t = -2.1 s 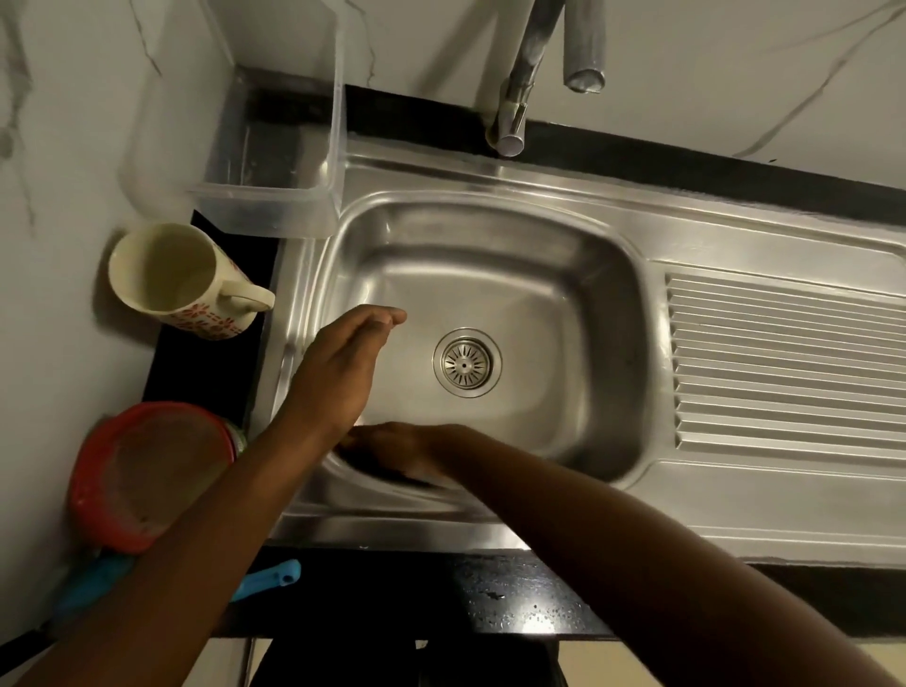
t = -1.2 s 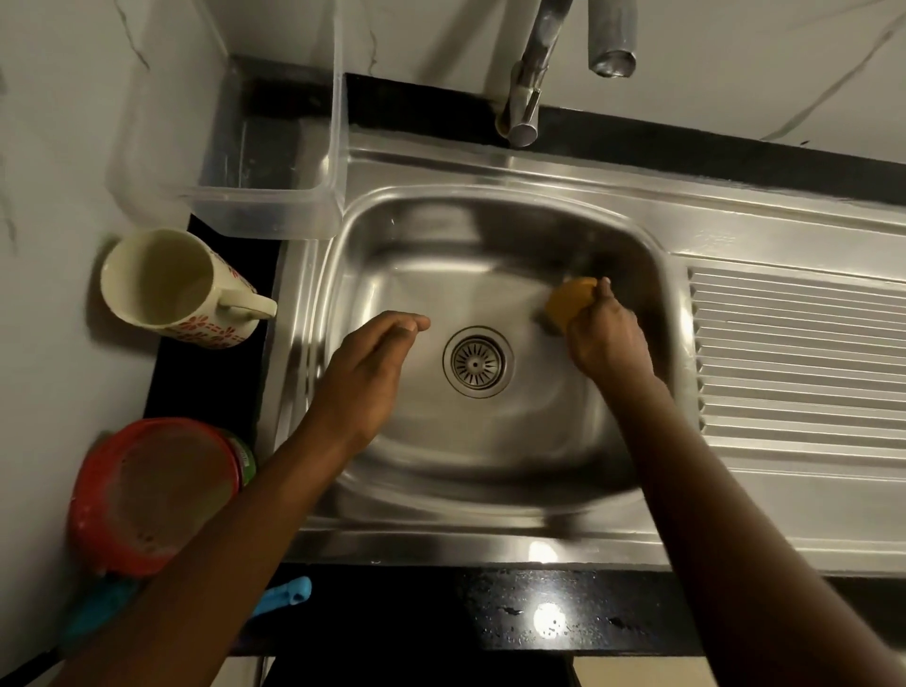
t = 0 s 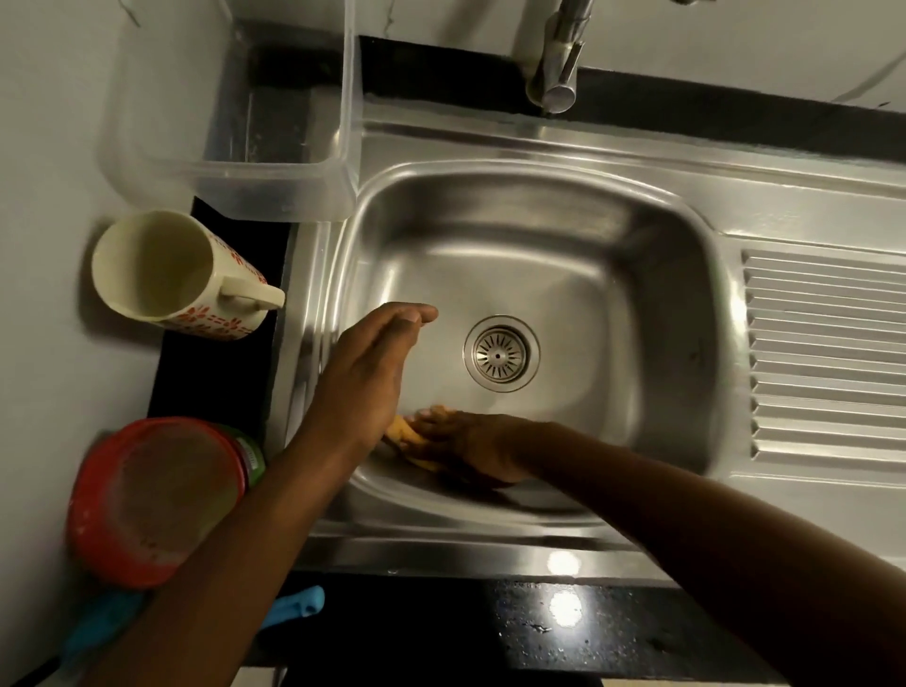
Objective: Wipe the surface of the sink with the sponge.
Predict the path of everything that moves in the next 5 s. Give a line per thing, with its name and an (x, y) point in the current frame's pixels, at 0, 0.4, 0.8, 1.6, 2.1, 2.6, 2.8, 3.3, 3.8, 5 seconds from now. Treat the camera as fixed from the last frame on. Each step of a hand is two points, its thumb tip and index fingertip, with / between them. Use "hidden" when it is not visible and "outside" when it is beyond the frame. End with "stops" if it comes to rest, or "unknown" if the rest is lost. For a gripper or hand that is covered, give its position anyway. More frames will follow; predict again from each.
orange sponge cloth: (420, 438) (592, 426) (607, 380) (441, 284) (542, 239) (410, 238) (384, 278) (462, 367) (563, 483) (482, 437)
left hand: (406, 316)/(437, 309) (432, 312)/(459, 309) (448, 324)/(477, 321) (409, 320)/(439, 315) (378, 337)/(416, 330) (355, 356)/(396, 341) (365, 355)/(401, 342) (406, 375)/(439, 359) (468, 455)/(487, 419) (455, 439)/(401, 322)
right hand: (441, 467)/(404, 436) (583, 431)/(581, 391) (540, 392)/(594, 360) (459, 278)/(441, 255) (561, 226)/(559, 216) (369, 263)/(390, 238) (354, 312)/(368, 294) (402, 458)/(386, 446) (552, 469)/(523, 481) (517, 402)/(482, 368)

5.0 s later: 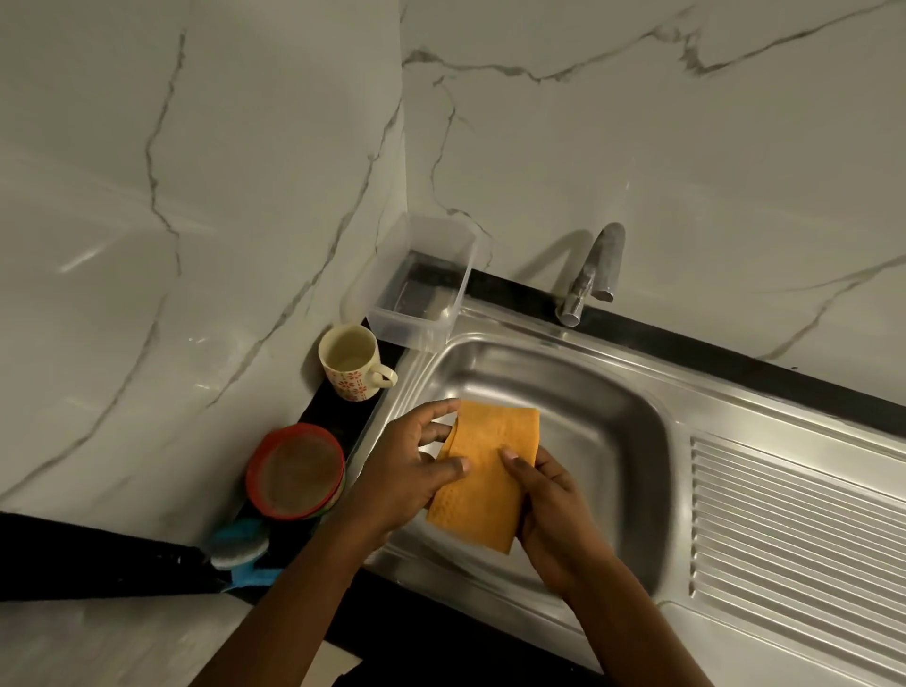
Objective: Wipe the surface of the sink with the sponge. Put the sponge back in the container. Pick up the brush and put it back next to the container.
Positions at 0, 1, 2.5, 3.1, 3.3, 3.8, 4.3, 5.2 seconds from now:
orange sponge cloth: (486, 472) (409, 275) (421, 296) stops
blue dish brush: (246, 569) (246, 569) (246, 569) (246, 569) (267, 594) (262, 572) (261, 524) (293, 495)
left hand: (472, 461)/(461, 397) (378, 337)/(377, 324) (343, 410)/(347, 390) (271, 610)/(273, 591) (248, 646)/(255, 619) (219, 650)/(226, 624) (214, 622)/(221, 598) (272, 531)/(280, 522)
right hand: (508, 452)/(494, 435) (418, 248)/(423, 235) (446, 321)/(453, 304) (343, 572)/(336, 548) (315, 614)/(308, 579) (307, 596)/(305, 565) (290, 582)/(278, 552) (281, 543)/(275, 548)

